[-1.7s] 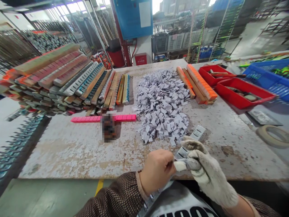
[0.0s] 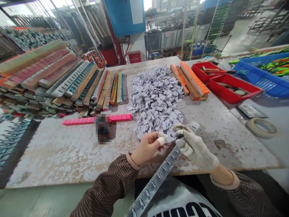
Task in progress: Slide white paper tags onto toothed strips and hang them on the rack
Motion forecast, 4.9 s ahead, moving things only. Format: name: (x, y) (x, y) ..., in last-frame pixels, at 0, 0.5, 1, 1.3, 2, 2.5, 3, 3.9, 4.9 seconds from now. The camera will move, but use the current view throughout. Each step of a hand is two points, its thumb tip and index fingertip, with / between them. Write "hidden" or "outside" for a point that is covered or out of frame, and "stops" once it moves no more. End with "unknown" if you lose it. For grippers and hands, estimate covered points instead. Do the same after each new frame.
gray toothed metal strip: (162, 172) (159, 179) (163, 180) (162, 172) (164, 170) (161, 171) (161, 170) hidden (159, 173)
white paper tag: (169, 139) (182, 149) (182, 157) hidden hidden hidden hidden hidden hidden
white paper tag: hidden hidden hidden hidden hidden hidden (158, 133) (182, 160) hidden
left hand: (166, 139)/(168, 141) (185, 156)/(171, 164) (180, 163)/(174, 171) (177, 167)/(171, 156) (175, 175)/(171, 160) (164, 139)/(162, 132) (155, 134)/(156, 136) (177, 164)/(166, 172) (157, 135)/(159, 136)
right hand: (179, 133)/(177, 132) (185, 142)/(179, 141) (188, 155)/(180, 148) (188, 144)/(185, 147) (181, 143)/(178, 144) (174, 149)/(175, 150) (176, 136)/(176, 135) unknown

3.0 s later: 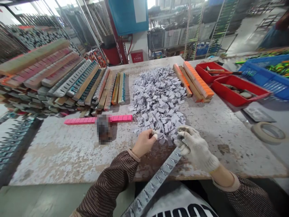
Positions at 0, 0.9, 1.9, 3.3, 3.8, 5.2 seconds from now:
white paper tag: (159, 136) (184, 166) hidden hidden hidden hidden
left hand: (156, 136)/(157, 138) (179, 170)/(167, 177) (158, 138)/(160, 138) (183, 168)/(169, 177) (165, 147)/(165, 142) (179, 164)/(166, 170)

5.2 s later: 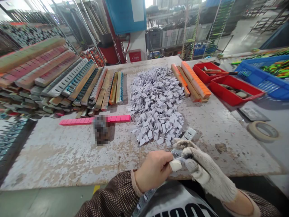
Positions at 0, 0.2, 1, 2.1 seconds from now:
gray toothed metal strip: (159, 177) (160, 175) (162, 169) (162, 170)
white paper tag: (180, 160) (190, 181) hidden hidden
left hand: (178, 164)/(165, 171) (196, 186)/(173, 189) (126, 140)/(125, 133) (161, 129)/(166, 125)

